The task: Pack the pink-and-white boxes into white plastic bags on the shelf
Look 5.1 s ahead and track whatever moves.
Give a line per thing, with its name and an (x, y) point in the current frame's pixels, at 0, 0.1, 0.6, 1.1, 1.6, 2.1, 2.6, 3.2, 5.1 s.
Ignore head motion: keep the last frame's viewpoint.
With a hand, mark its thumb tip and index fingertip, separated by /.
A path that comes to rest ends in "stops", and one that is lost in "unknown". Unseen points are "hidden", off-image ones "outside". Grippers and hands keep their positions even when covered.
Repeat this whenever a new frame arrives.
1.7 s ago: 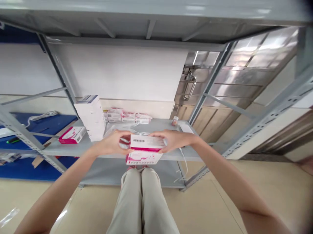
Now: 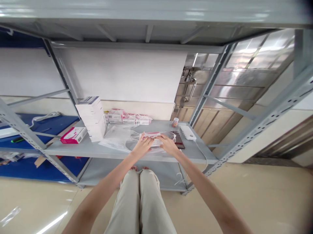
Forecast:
pair of pink-and-white boxes: (154, 140) (153, 140) (155, 142) (155, 142) (155, 142) (155, 142) (154, 142) (154, 140) (155, 146)
left hand: (151, 149)/(154, 140) (150, 148)/(154, 141) (138, 137)/(140, 139) (141, 141)/(143, 138) (145, 146)/(148, 146) (147, 149)/(152, 149) (137, 127)/(140, 127) (143, 124)/(144, 126) (156, 136)/(157, 127)
right hand: (162, 145)/(155, 138) (162, 146)/(155, 140) (167, 140)/(165, 137) (167, 135)/(161, 138) (151, 143)/(147, 138) (151, 148)/(147, 138) (175, 135)/(166, 129) (165, 122)/(164, 127) (158, 132)/(156, 136)

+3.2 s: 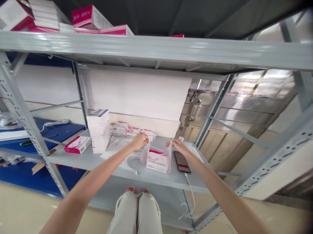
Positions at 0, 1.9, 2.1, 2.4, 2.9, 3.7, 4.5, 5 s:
pair of pink-and-white boxes: (157, 161) (158, 167) (158, 167) (158, 167) (158, 167) (158, 167) (159, 167) (152, 146)
white plastic bag: (157, 158) (158, 164) (159, 167) (159, 166) (159, 167) (158, 166) (159, 166) (152, 146)
left hand: (147, 141)/(148, 144) (160, 156)/(161, 146) (160, 159)/(162, 157) (159, 159)/(161, 160) (160, 158)/(163, 155) (143, 161)/(146, 162) (156, 176)/(158, 155) (147, 154)/(151, 140)
right hand: (170, 142)/(169, 147) (162, 151)/(160, 156) (163, 154)/(162, 159) (161, 155)/(162, 163) (165, 156)/(163, 157) (172, 167)/(172, 172) (162, 177)/(155, 154) (154, 154)/(150, 140)

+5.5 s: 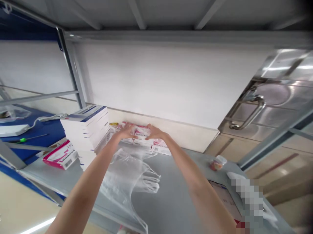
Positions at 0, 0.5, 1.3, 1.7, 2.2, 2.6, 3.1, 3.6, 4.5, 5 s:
white plastic bag: (125, 179) (125, 179) (125, 179) (125, 179) (125, 179) (125, 179) (125, 179) (125, 179) (125, 179) (164, 189)
right hand: (146, 140)/(146, 127) (143, 140)/(144, 127) (147, 138)/(151, 132) (160, 176)/(166, 161) (169, 217)/(166, 198) (169, 217)/(167, 198) (169, 218)/(167, 199) (168, 221)/(167, 202) (153, 202)/(147, 180) (186, 193)/(179, 187)

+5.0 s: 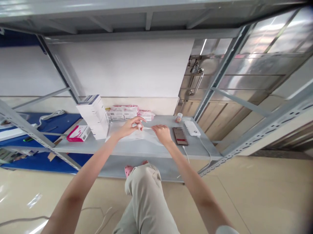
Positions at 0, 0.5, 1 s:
white plastic bag: (144, 132) (151, 134) (152, 137)
left hand: (143, 127)/(145, 125) (138, 132)/(146, 130) (146, 146)/(149, 145)
right hand: (154, 129)/(152, 129) (162, 130)/(161, 129) (163, 130)/(161, 131)

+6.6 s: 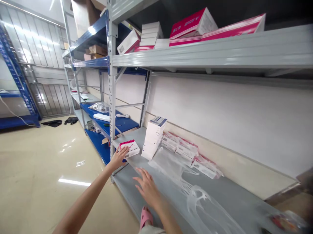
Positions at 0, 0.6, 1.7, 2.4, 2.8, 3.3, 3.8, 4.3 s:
pink-and-white box: (129, 148) (130, 161) outside (227, 225) (228, 217) (225, 204) (234, 214) (234, 214)
white plastic bag: (210, 211) (210, 211) (210, 211) (210, 210) (211, 203) (207, 195) (215, 198) (199, 201)
left hand: (125, 160)/(131, 148) (123, 166)/(129, 157) (214, 219)/(229, 218) (201, 208)/(227, 213) (207, 214)/(227, 217) (213, 203)/(209, 185) (217, 186)/(211, 184) (206, 196)/(204, 184)
right hand: (140, 184)/(133, 178) (138, 180)/(137, 160) outside/(236, 228) outside/(223, 218) outside/(226, 212) (235, 225)/(226, 210) outside (232, 225)/(219, 221)

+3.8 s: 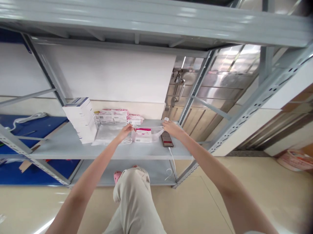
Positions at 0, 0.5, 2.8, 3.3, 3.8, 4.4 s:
pink-and-white box: (143, 135) (143, 135) (144, 146) stops
white plastic bag: (146, 136) (139, 144) (146, 144) (144, 140) (143, 145) (144, 144)
left hand: (134, 128)/(132, 129) (129, 137)/(127, 132) (133, 126)/(135, 130) (135, 122)/(136, 127) (147, 129)/(149, 130) (146, 132)/(146, 127)
right hand: (167, 128)/(163, 131) (141, 141)/(138, 144) unknown

